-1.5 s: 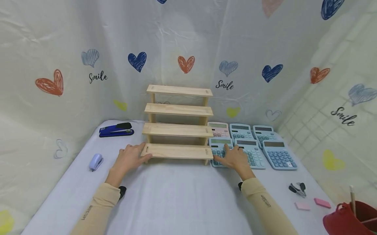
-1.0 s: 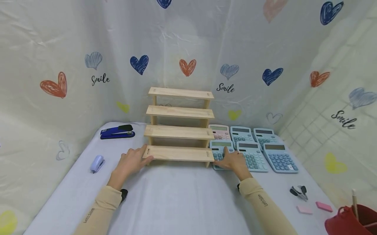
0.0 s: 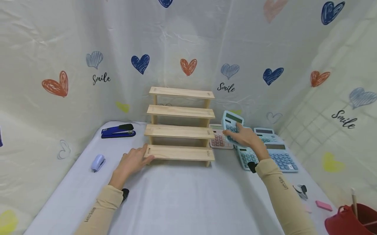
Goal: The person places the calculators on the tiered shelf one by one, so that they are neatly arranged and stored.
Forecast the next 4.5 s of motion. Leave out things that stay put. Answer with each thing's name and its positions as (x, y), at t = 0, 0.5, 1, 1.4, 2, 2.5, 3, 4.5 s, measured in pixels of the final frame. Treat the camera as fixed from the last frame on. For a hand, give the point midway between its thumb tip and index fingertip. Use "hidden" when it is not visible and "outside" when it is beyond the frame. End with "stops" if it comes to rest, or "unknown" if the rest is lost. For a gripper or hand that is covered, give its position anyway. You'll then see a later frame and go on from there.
light blue calculator: (233, 127) (213, 95) (206, 89) (194, 88) (172, 88) (167, 87) stops
right hand: (236, 127) (216, 95) (210, 91) (197, 91) (175, 93) (178, 92) (221, 112) (246, 156)

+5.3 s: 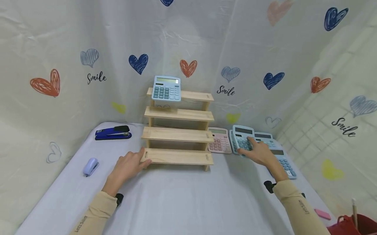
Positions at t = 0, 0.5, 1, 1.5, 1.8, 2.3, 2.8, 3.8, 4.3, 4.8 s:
light blue calculator: (243, 139) (228, 107) (204, 92) (196, 90) stops
blue calculator with blue keys: (283, 164) (283, 164) (283, 164) (283, 164) (283, 164) (283, 164) (283, 164) (278, 162) stops
right hand: (249, 143) (232, 111) (209, 96) (199, 91) (196, 91) (211, 95) (241, 118) (281, 151) (281, 158) (279, 163)

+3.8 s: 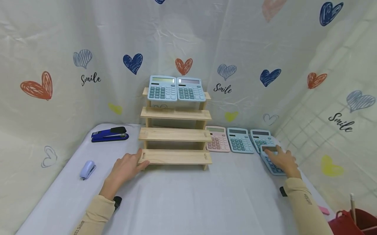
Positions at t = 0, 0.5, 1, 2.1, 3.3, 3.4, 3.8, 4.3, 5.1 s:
blue calculator with blue keys: (275, 160) (275, 159) (274, 160) (245, 137) (194, 117) (192, 116) (188, 113) (176, 111) (164, 109)
right hand: (279, 148) (278, 155) (277, 160) (250, 137) (200, 119) (198, 118) (192, 112) (180, 117) (169, 115)

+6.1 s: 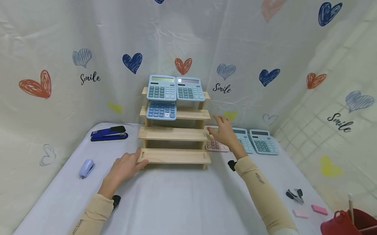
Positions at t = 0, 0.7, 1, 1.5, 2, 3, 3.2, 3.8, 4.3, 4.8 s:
pink calculator: (216, 141) (216, 138) (215, 137) (215, 139) (222, 132) (215, 121) (205, 120) (192, 114) (190, 111) (191, 111)
right hand: (216, 122) (218, 138) (215, 139) (214, 141) (224, 136) (220, 126) (210, 126) (193, 118) (189, 112) (198, 113)

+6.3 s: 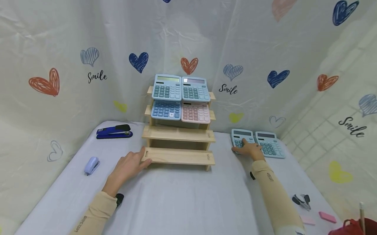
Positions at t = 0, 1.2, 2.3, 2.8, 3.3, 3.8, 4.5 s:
light blue calculator: (243, 142) (229, 140) (185, 135) (166, 133) stops
right hand: (244, 144) (233, 145) (188, 139) (171, 137) (174, 137) (210, 144) (273, 151)

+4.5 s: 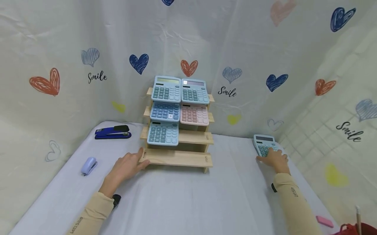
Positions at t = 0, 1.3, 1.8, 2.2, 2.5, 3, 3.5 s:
light blue calculator: (266, 148) (264, 152) (254, 151) (240, 149) (229, 149) (208, 146) (193, 139)
right hand: (270, 154) (270, 153) (262, 153) (248, 155) (236, 155) (216, 154) (199, 142)

